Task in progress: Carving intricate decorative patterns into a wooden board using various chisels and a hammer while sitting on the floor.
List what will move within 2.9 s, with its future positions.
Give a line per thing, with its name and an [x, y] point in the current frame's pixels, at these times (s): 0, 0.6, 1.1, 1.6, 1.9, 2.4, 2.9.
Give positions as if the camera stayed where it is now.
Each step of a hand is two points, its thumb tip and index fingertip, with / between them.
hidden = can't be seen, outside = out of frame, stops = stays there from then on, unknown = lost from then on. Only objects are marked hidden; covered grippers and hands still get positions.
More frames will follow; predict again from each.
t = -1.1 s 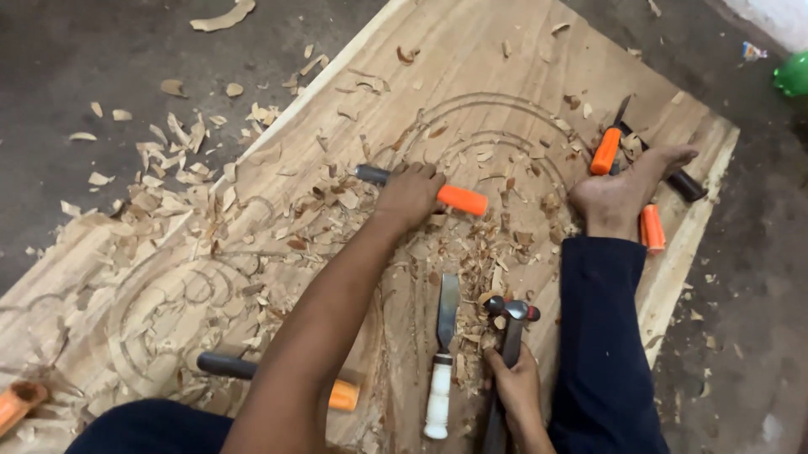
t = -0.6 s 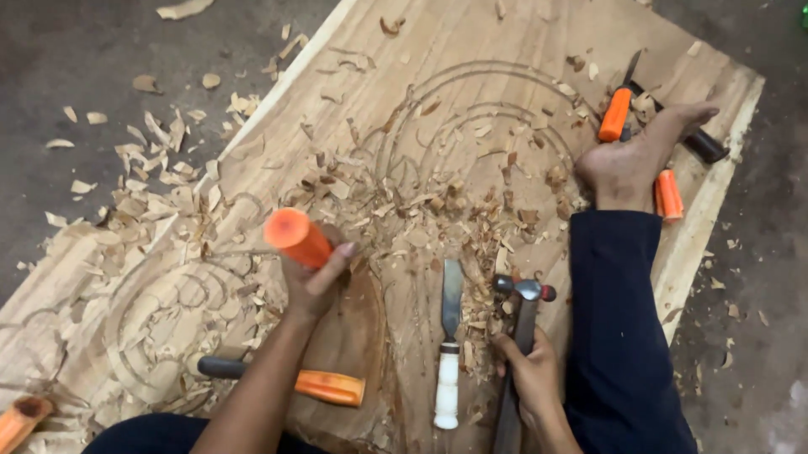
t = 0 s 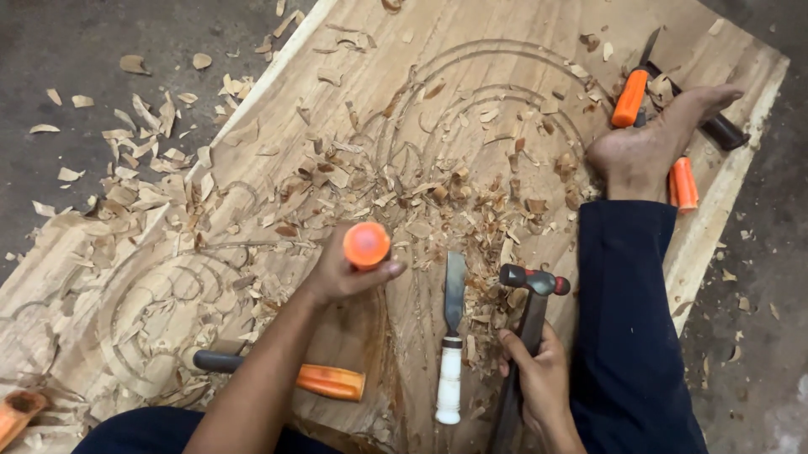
orange-handled chisel: [365, 248] [364, 252] [399, 200] [306, 223] [305, 232] [329, 221] [371, 242]
red and black ball-peen hammer: [532, 322] [445, 276] [503, 329] [511, 325] [510, 323] [539, 310] [446, 237]
left hand: [398, 257]/[380, 262] [400, 254]/[386, 254] [414, 216]/[405, 215] [346, 211]/[332, 204] [331, 215]/[323, 219] [364, 209]/[351, 213] [402, 233]/[397, 219]
right hand: [502, 333]/[509, 329] [472, 310]/[485, 292] [474, 350]/[485, 313] [480, 345]/[495, 322] [479, 343]/[491, 329] [502, 333]/[521, 310] [451, 263]/[461, 223]

